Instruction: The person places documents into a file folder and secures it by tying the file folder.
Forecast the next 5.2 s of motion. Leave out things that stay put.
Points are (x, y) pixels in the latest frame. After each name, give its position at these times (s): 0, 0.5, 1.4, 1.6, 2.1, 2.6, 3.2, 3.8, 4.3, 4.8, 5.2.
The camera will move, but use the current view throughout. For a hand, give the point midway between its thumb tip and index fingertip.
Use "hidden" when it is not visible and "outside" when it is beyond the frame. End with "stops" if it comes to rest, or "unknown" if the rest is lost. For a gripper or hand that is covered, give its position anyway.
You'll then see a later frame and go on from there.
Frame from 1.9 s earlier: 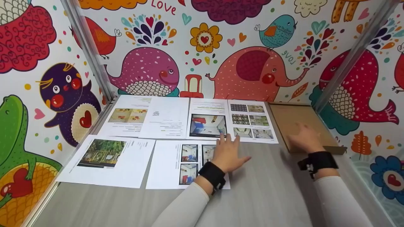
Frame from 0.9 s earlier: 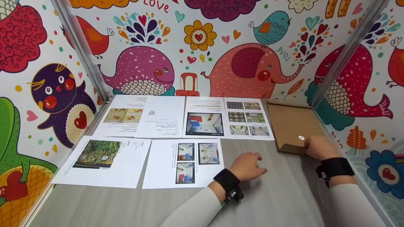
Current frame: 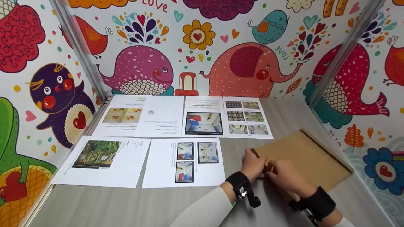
left hand: (261, 156) (248, 148) (259, 186) (259, 188) (259, 188) (263, 191) (268, 199) (267, 196) (265, 195) (260, 191) (245, 177)
right hand: (267, 175) (269, 171) (268, 172) (268, 171) (274, 176) (281, 169) (286, 164) (290, 166) (281, 168) (275, 172) (269, 166)

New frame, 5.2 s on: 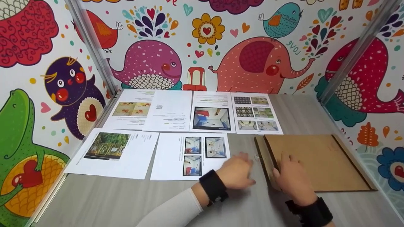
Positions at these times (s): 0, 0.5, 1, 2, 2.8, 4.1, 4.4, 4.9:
sheet with three photos: (192, 156) (192, 156) (192, 156) (194, 156) (203, 158) (206, 110) (201, 105) (214, 109)
left hand: (253, 173) (196, 144) (172, 145) (176, 147) (200, 126) (167, 100) (162, 103) (164, 102)
right hand: (277, 163) (239, 146) (231, 144) (232, 146) (228, 140) (247, 119) (236, 122) (241, 125)

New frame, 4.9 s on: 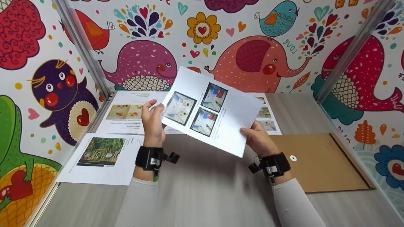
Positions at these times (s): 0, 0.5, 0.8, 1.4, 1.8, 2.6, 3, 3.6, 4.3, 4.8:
brown string-tie file folder: (311, 162) (311, 162) (311, 162) (311, 162) (313, 163) (317, 160) (318, 160) (318, 160) (317, 160) (315, 160)
sheet with three photos: (211, 111) (223, 119) (228, 125) (223, 135) (227, 135) (238, 149) (241, 156) (249, 154) (268, 159) (269, 161)
left hand: (160, 106) (179, 113) (193, 122) (194, 134) (197, 134) (208, 147) (213, 152) (220, 152) (252, 156) (260, 157)
right hand: (240, 127) (254, 126) (257, 128) (281, 147) (282, 169) (291, 163) stops

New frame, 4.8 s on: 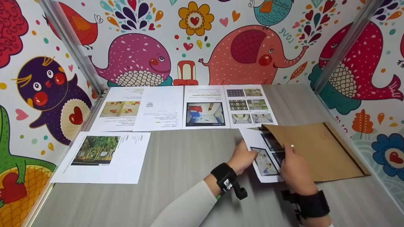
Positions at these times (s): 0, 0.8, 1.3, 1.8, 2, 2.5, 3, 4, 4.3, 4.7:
brown string-tie file folder: (312, 152) (311, 152) (307, 151) (310, 149) (309, 149) (303, 149) (308, 152) stops
left hand: (257, 150) (251, 149) (248, 144) (254, 150) (255, 151) (272, 154) (248, 153) (193, 144) (158, 136) (102, 140)
right hand: (286, 154) (284, 153) (284, 154) (289, 152) (287, 151) (281, 151) (284, 154) (232, 156) (204, 151) (173, 149)

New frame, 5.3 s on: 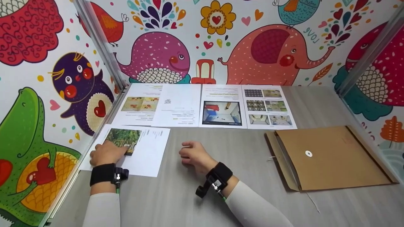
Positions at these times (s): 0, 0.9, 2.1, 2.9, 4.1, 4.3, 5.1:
sheet with green garden photo: (126, 150) (147, 152) (185, 126) (237, 94) (211, 91) (214, 99) (235, 117)
left hand: (118, 150) (132, 153) (147, 123) (205, 113) (186, 103) (186, 102) (206, 114)
right hand: (180, 152) (183, 151) (212, 127) (247, 113) (248, 109) (263, 108) (274, 121)

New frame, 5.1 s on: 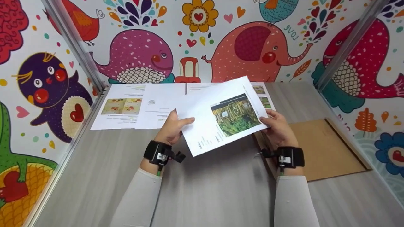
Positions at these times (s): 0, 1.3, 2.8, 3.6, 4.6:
sheet with green garden photo: (222, 116) (232, 139) (248, 146) (260, 152) (259, 152)
left hand: (193, 114) (205, 132) (218, 137) (247, 143) (246, 146)
right hand: (260, 118) (286, 165) (291, 156) (285, 156) (289, 153)

